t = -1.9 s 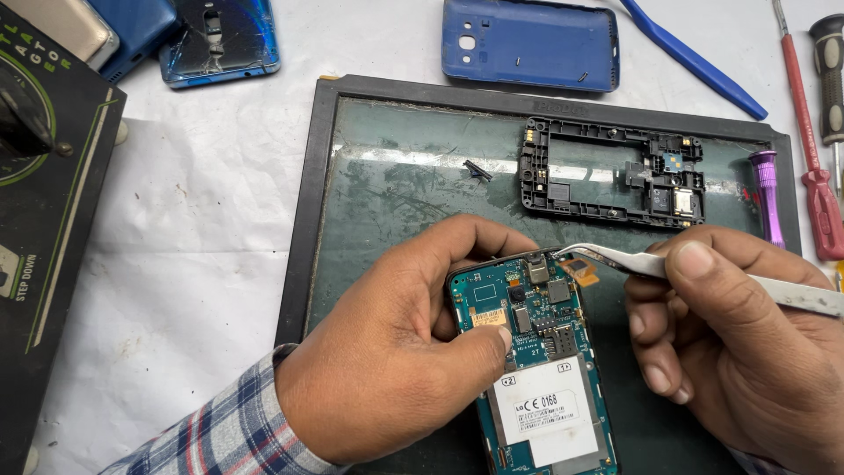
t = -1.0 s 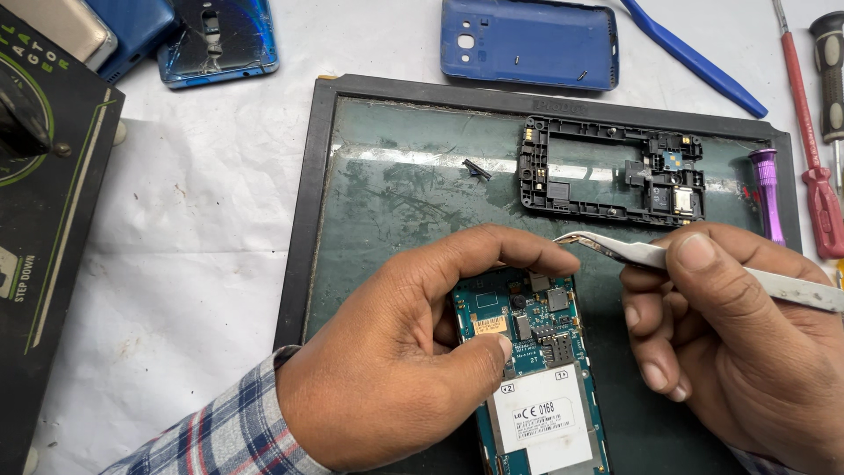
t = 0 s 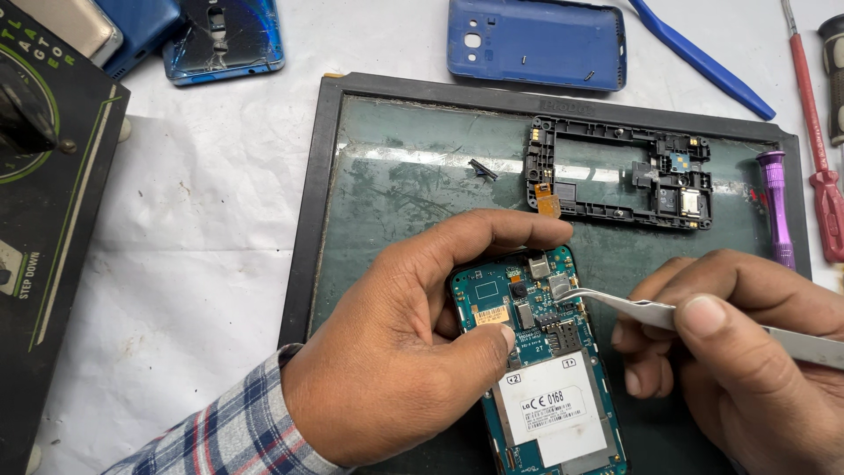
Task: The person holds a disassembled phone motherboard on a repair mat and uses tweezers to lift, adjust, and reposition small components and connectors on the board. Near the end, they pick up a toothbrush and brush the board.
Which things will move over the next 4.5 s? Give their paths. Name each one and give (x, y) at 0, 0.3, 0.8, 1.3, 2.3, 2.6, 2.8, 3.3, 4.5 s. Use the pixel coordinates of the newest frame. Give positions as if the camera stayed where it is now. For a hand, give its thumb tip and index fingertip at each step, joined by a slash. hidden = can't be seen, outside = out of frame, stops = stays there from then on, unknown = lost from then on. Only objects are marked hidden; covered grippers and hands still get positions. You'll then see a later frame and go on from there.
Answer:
curved metal tweezers: (725, 330) (726, 316) (724, 318) (730, 317) (702, 337) stops
left hand: (506, 348)/(564, 242) (506, 344)/(565, 237) (509, 342)/(567, 236) (507, 343)/(566, 236) (506, 342)/(568, 245) (506, 341)/(568, 246) (508, 341)/(568, 248) (510, 344)/(569, 250) (509, 338)/(524, 249)
right hand: (699, 301)/(664, 325) (699, 287)/(662, 310) (693, 287)/(664, 311) (707, 285)/(676, 313) (659, 313)/(634, 327) (661, 310)/(636, 326) (656, 311)/(634, 329) (654, 312)/(635, 330) (668, 313)/(642, 316)

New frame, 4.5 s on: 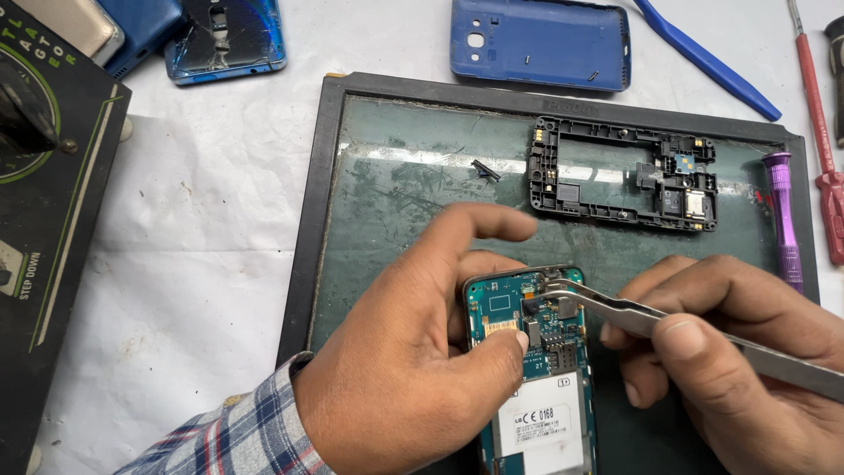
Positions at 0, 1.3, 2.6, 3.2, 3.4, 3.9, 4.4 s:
disassembled phone with green motherboard: (533, 375) (515, 387) stops
curved metal tweezers: (705, 343) (750, 340) (742, 338) (741, 336) (744, 337) (740, 335) (735, 334)
small camera module with orange connector: (530, 305) (577, 331) (577, 336) (577, 334) (567, 332) (575, 331) (563, 336)
left hand: (515, 344)/(530, 252) (542, 328)/(551, 275) (535, 334)/(562, 270) (539, 334)/(563, 274) (534, 335)/(555, 277) (539, 333)/(563, 273) (536, 332)/(562, 273)
right hand: (678, 318)/(650, 321) (721, 314)/(711, 338) (672, 314)/(663, 334) (673, 310)/(667, 333) (674, 312)/(667, 337) (674, 310)/(662, 334) (668, 310)/(659, 332)

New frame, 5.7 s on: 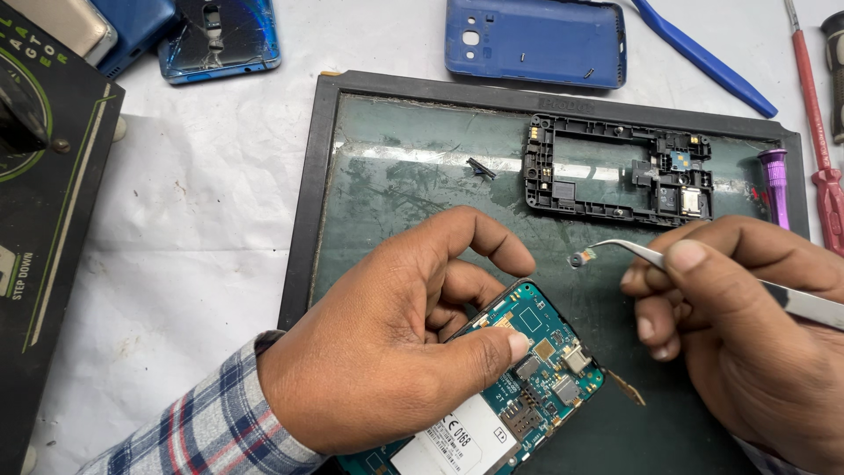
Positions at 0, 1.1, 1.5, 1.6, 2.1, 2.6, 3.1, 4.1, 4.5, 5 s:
disassembled phone with green motherboard: (491, 402) (497, 399) (495, 395) (495, 395) (495, 398) (489, 402) (489, 406) (503, 388) (516, 368) (502, 358)
curved metal tweezers: (738, 285) (743, 335) (731, 355) (731, 355) (725, 360) (729, 336) (716, 346) (729, 332) (729, 316) (728, 307)
small camera module with orange connector: (580, 259) (563, 261) stops
left hand: (513, 347)/(523, 277) (520, 343)/(528, 272) (521, 341)/(526, 270) (520, 340)/(527, 270) (522, 345)/(531, 277) (513, 351)/(535, 288) (520, 353)/(540, 297) (505, 336)/(537, 262) (493, 331)/(533, 250) (472, 323)/(483, 241)
right hand: (692, 256)/(661, 273) (692, 310)/(669, 333) (655, 331)/(663, 355) (652, 330)/(662, 356) (650, 343)/(661, 362) (672, 312)/(651, 329) (648, 324)/(642, 351) (687, 305)/(657, 320) (688, 287)/(647, 291) (671, 283)/(656, 225)

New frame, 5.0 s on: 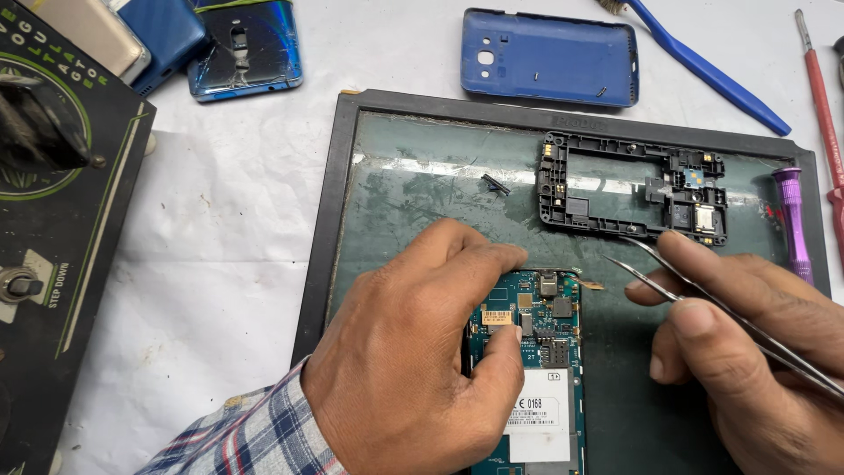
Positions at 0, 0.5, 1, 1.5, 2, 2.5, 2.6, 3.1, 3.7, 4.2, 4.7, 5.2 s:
disassembled phone with green motherboard: (530, 375) (540, 361) (535, 325) (524, 329) (518, 329) (515, 329) stops
curved metal tweezers: (745, 330) (737, 314) (710, 300) (683, 326) (673, 329) stops
left hand: (502, 341)/(511, 263) (517, 337)/(518, 269) (521, 304)/(514, 247) (507, 304)/(503, 251) (503, 304)/(500, 253) (498, 305)/(496, 253) (497, 307)/(496, 254) (497, 307)/(500, 253) (501, 306)/(504, 252) (500, 304)/(501, 254) (500, 314)/(499, 253) (506, 312)/(503, 255)
right hand: (689, 305)/(674, 249) (650, 296)/(641, 245) (638, 299)/(633, 274) (616, 334)/(609, 314) (606, 338)/(600, 321) stops

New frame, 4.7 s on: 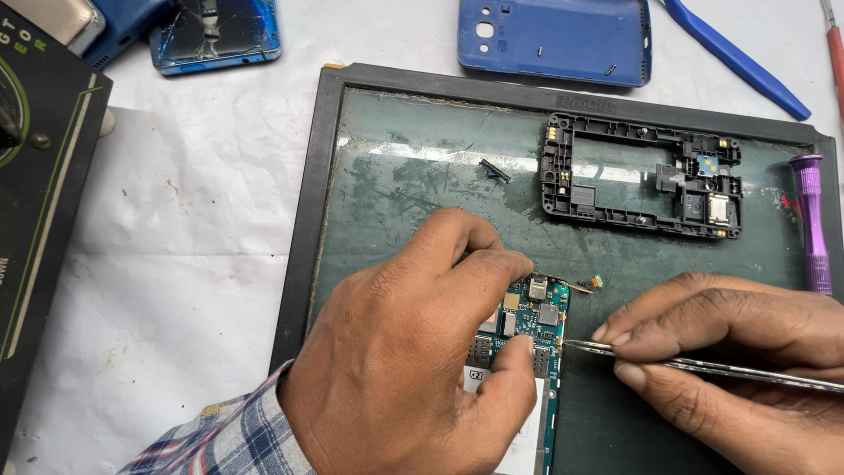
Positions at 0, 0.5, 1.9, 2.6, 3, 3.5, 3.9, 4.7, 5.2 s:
curved metal tweezers: (720, 369) (720, 364) (715, 359) (709, 358) (714, 358) (712, 357) (727, 336) (719, 334) (718, 332)
left hand: (513, 350)/(511, 269) (520, 346)/(515, 269) (519, 346)/(515, 268) (514, 345)/(511, 271) (520, 345)/(516, 268) (518, 342)/(514, 269) (525, 342)/(521, 267) stops
right hand: (632, 373)/(627, 358) (632, 371)/(628, 354) (631, 365)/(628, 352) (625, 361)/(624, 351) (628, 362)/(626, 351) (626, 362)/(625, 352) (639, 341)/(639, 324) (635, 333)/(638, 323) (637, 333)/(635, 322)

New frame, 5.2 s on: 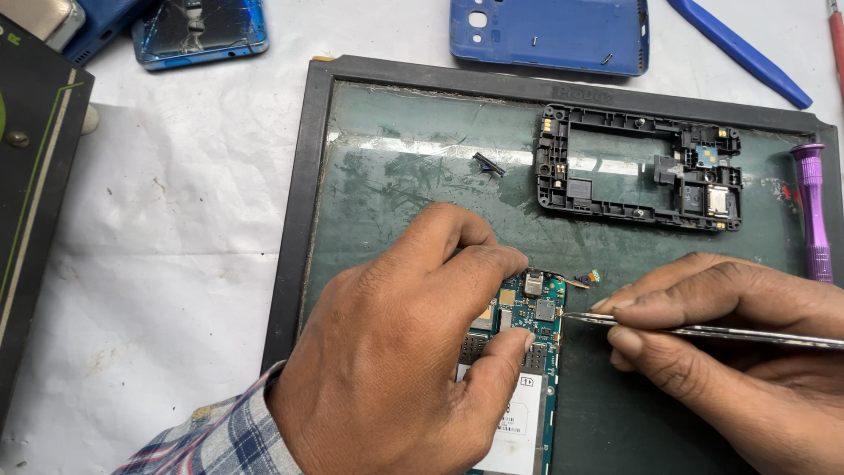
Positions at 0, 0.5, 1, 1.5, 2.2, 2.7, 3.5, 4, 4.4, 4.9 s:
curved metal tweezers: (717, 332) (720, 330) (723, 332) (724, 331) (726, 331) (723, 337) (725, 350) (713, 407) (709, 406) (704, 405)
right hand: (633, 333)/(631, 322) (635, 330)/(634, 320) (634, 329)/(631, 322) (634, 331)/(633, 321) (633, 331)/(631, 321) (635, 350)/(636, 322) (631, 365)/(637, 336) (617, 407)/(621, 390) (614, 404)/(612, 390) (611, 407)/(609, 388)

